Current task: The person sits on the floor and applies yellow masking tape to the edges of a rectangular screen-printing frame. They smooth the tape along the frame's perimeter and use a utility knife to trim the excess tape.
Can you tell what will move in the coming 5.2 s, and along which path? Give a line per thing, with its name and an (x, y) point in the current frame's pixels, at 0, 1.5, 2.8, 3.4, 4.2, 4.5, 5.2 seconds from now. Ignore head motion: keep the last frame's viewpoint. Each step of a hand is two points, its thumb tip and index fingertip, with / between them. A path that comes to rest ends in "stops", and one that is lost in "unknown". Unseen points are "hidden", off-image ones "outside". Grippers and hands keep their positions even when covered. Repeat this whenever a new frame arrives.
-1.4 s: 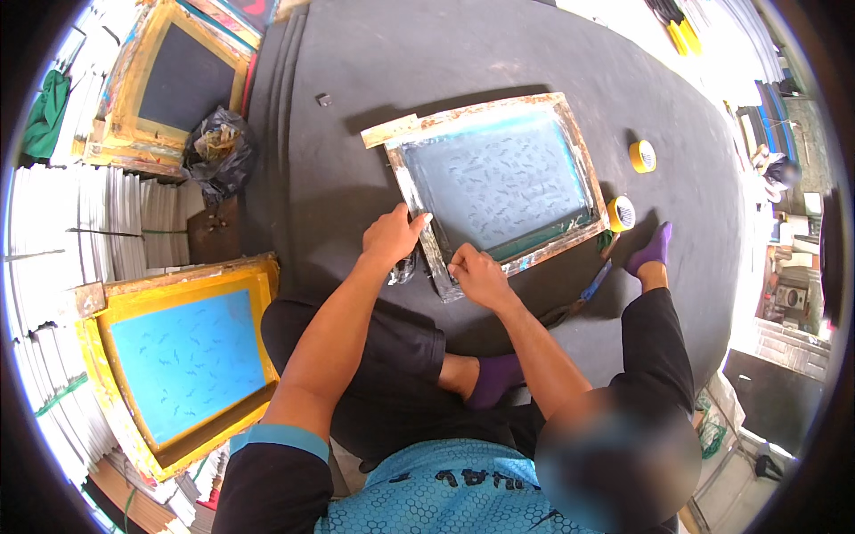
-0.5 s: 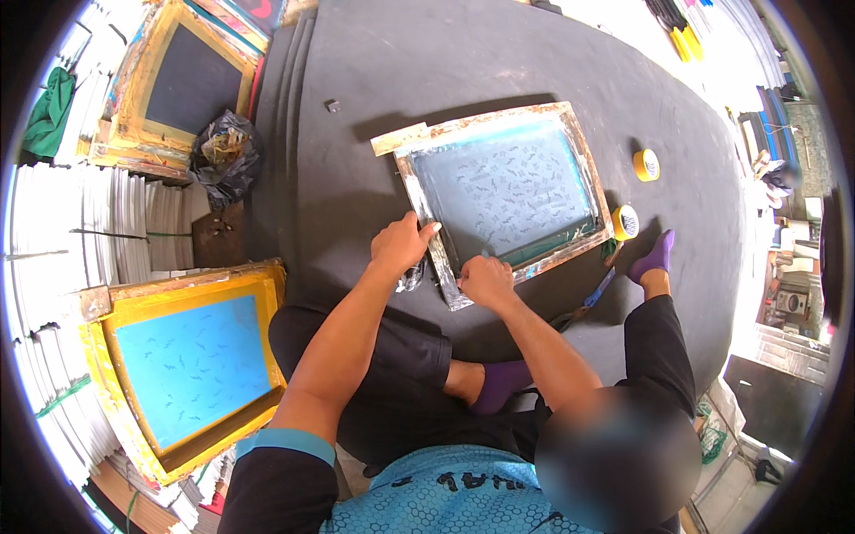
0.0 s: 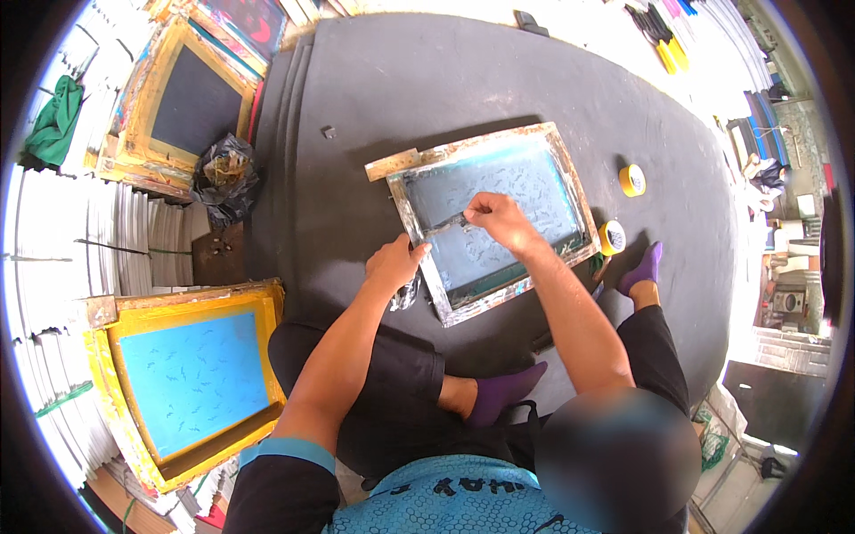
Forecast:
wooden screen-printing frame with grey-blue mesh: (494, 220) (503, 222) (494, 239) (498, 235) (498, 237) (496, 253) (465, 238)
crumpled strip of used clear tape: (421, 260) (419, 222) (608, 203) (499, 221) (573, 190) (600, 201) (502, 193)
left hand: (429, 245)/(408, 253) (399, 180)/(385, 181) (383, 188)/(370, 204) (391, 183)/(374, 197) (423, 190)/(395, 194) (426, 196)/(397, 197) (390, 234)/(347, 240)
right hand: (467, 215)/(469, 216) (412, 193)/(404, 207) (644, 189)/(634, 197) (444, 208)/(458, 210) (595, 196)/(601, 202) (630, 212)/(634, 220) (502, 205)/(516, 211)

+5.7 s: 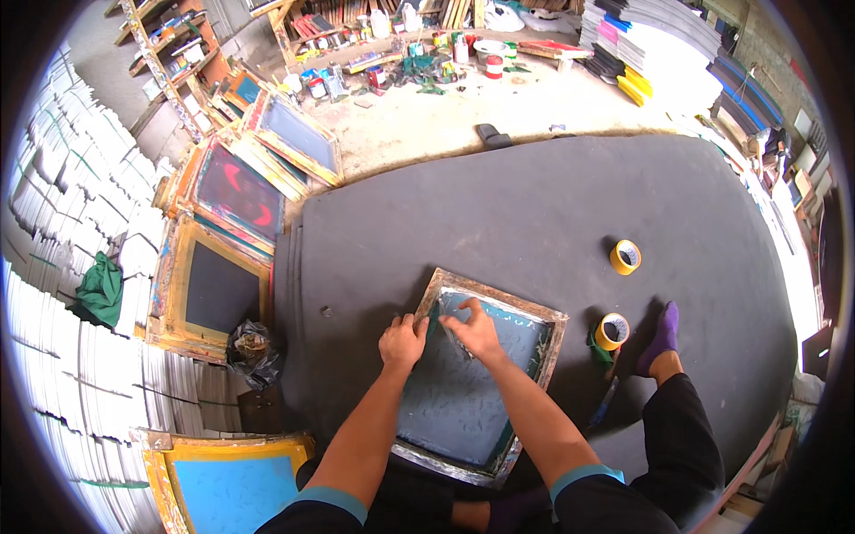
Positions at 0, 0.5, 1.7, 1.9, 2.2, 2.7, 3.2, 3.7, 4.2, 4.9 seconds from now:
wooden screen-printing frame with grey-blue mesh: (470, 378) (480, 378) (479, 380) (476, 378) (478, 379) (469, 371) (469, 359) stops
crumpled strip of used clear tape: (460, 342) (452, 296) (476, 293) (495, 303) (545, 328) (539, 341) (501, 302) (510, 314) (558, 370) (473, 426)
left hand: (426, 320)/(411, 321) (432, 320)/(416, 323) (433, 317)/(417, 321) (430, 318)/(415, 319) (427, 318)/(413, 317) (415, 313)/(398, 315) (425, 293)/(411, 282) (455, 287)/(443, 269) (457, 284)/(445, 267) (461, 369)/(493, 379)
right hand: (451, 322)/(464, 309) (456, 306)/(462, 306) (478, 309)/(481, 295) (497, 319)/(499, 306) (557, 354)/(556, 342) (538, 353)/(549, 353) (498, 318)/(502, 316) (509, 305)/(510, 306) (571, 338)/(567, 352) (500, 380)/(492, 386)

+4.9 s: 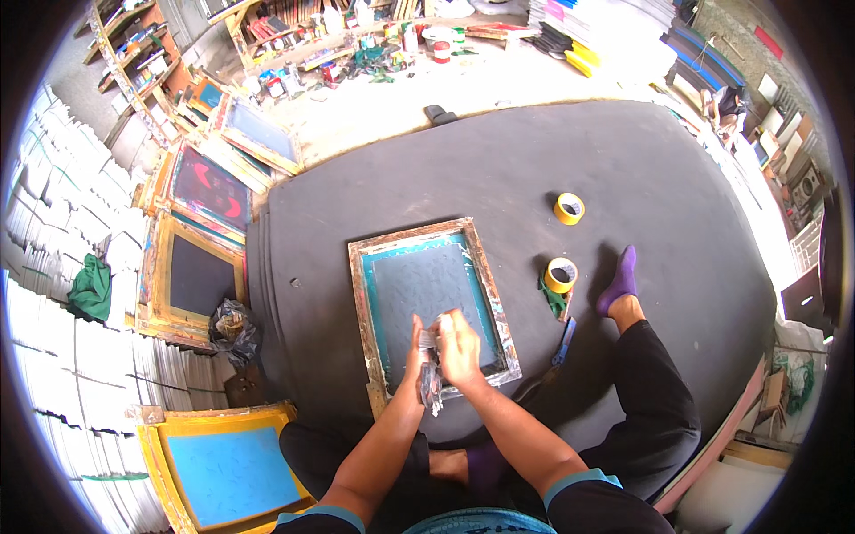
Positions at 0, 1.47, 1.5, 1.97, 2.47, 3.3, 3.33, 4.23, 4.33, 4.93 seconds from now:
wooden screen-printing frame with grey-blue mesh: (427, 304) (427, 304) (427, 304) (427, 304) (427, 304) (427, 324) stops
crumpled strip of used clear tape: (430, 370) (519, 349) (523, 348) (507, 334) (443, 337) (363, 335) stops
left hand: (414, 320)/(444, 327) (520, 337)/(524, 333) (523, 338)/(528, 332) (495, 321)/(513, 328) (386, 307)/(382, 337) (375, 327)/(359, 312) stops
right hand: (444, 318)/(441, 327) (536, 332)/(526, 347) (539, 330)/(529, 346) (513, 335)/(525, 311) (470, 320)/(464, 321) (463, 237)/(462, 242) (462, 236)/(461, 241) (458, 244)/(466, 237) (454, 247)/(459, 239) (483, 266)/(489, 263)

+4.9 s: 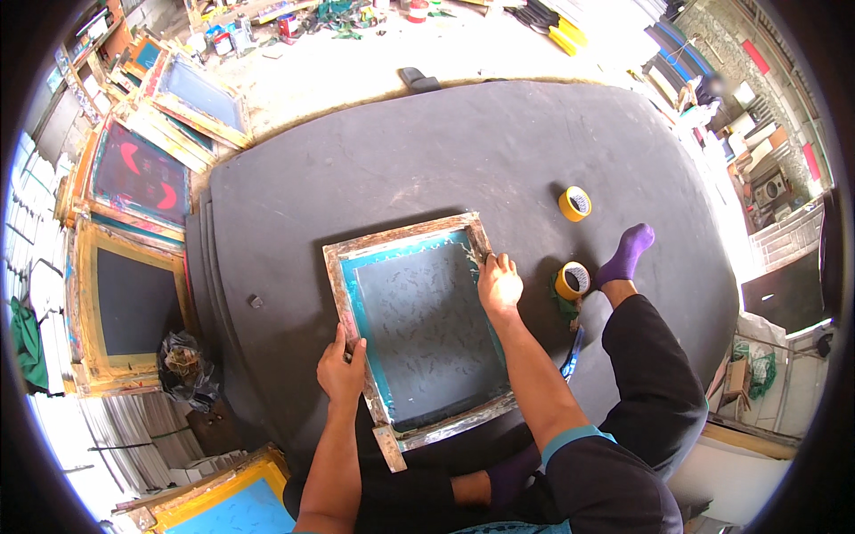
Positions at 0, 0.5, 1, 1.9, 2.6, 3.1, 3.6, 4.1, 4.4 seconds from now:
crumpled strip of used clear tape: (347, 355) (344, 350) (341, 372) (365, 398) (306, 398) (202, 359) (191, 376) hidden hidden
left hand: (363, 343)/(341, 325) (363, 339)/(339, 323) (361, 371)/(339, 357) (353, 383)/(347, 366) (267, 378)/(303, 352) (193, 394)/(201, 375) (192, 411)/(204, 392) (289, 359)/(274, 349) (382, 384)/(348, 362)
right hand: (482, 266)/(490, 263) (507, 305)/(513, 298) (510, 355)/(514, 343) (458, 386)/(461, 363) (310, 410)/(299, 394) (210, 366)/(206, 353) (201, 377)/(195, 372) (415, 343)/(407, 326) (530, 348)/(534, 332)

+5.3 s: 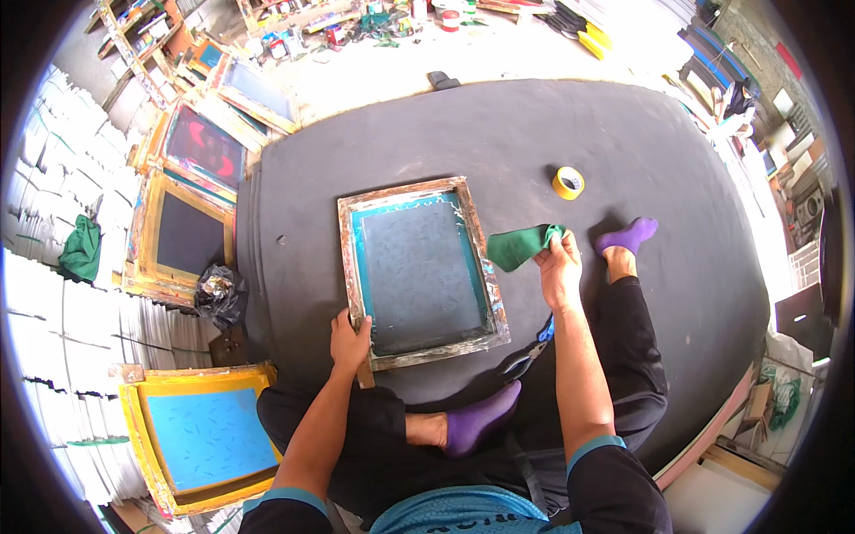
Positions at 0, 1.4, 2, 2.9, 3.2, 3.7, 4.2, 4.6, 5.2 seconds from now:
wooden screen-printing frame with grey-blue mesh: (419, 274) (348, 228) (373, 235) (412, 211) (430, 240) (409, 276) (415, 270) stops
small green rag: (521, 246) (424, 271) (446, 278) (499, 284) (506, 275) (457, 238) (447, 203) (380, 218) (379, 338)
left hand: (369, 321)/(347, 307) (307, 256)/(299, 204) (340, 264)/(343, 230) (357, 244)/(354, 204) (354, 263)/(353, 238) (359, 292)/(354, 289) (367, 292)/(352, 284) (366, 291)/(353, 282) (357, 281)/(352, 279)
right hand: (553, 236)/(550, 236) (440, 274)/(443, 276) (452, 280)/(453, 282) (509, 275)/(513, 271) (520, 267)/(518, 262) (464, 247)/(471, 231) (439, 224)/(433, 215) (396, 241)/(386, 232) (407, 343)/(401, 341)

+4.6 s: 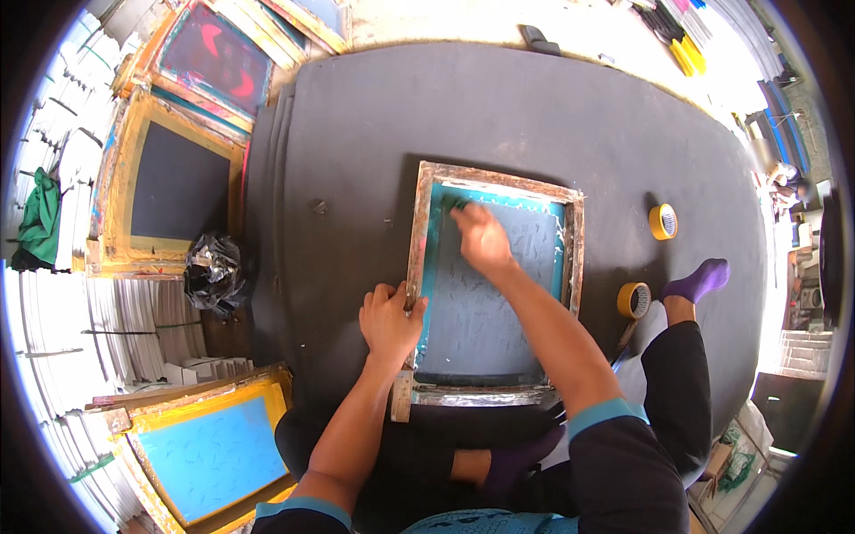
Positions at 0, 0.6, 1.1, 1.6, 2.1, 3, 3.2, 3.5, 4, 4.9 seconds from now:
small green rag: (456, 207) (427, 359) (453, 341) (500, 226) (444, 277) (546, 221) (539, 276) (527, 261) (519, 281) (592, 248)
left hand: (424, 303)/(405, 285) (414, 289)/(404, 279) (410, 289)/(405, 278) (410, 288)/(404, 284) (411, 287)/(404, 281) (415, 288)/(406, 281) (413, 286)/(406, 278) (412, 286)/(406, 279) (410, 286)/(404, 277) (407, 341)/(386, 329)
right hand: (468, 239)/(457, 223) (459, 369)/(453, 366) (488, 346)/(474, 337) (514, 260)/(510, 248) (480, 285)/(472, 274) (542, 249)/(545, 247) (526, 304)/(527, 303) (544, 278)/(545, 271) (535, 292)/(535, 289) (549, 338)/(566, 329)

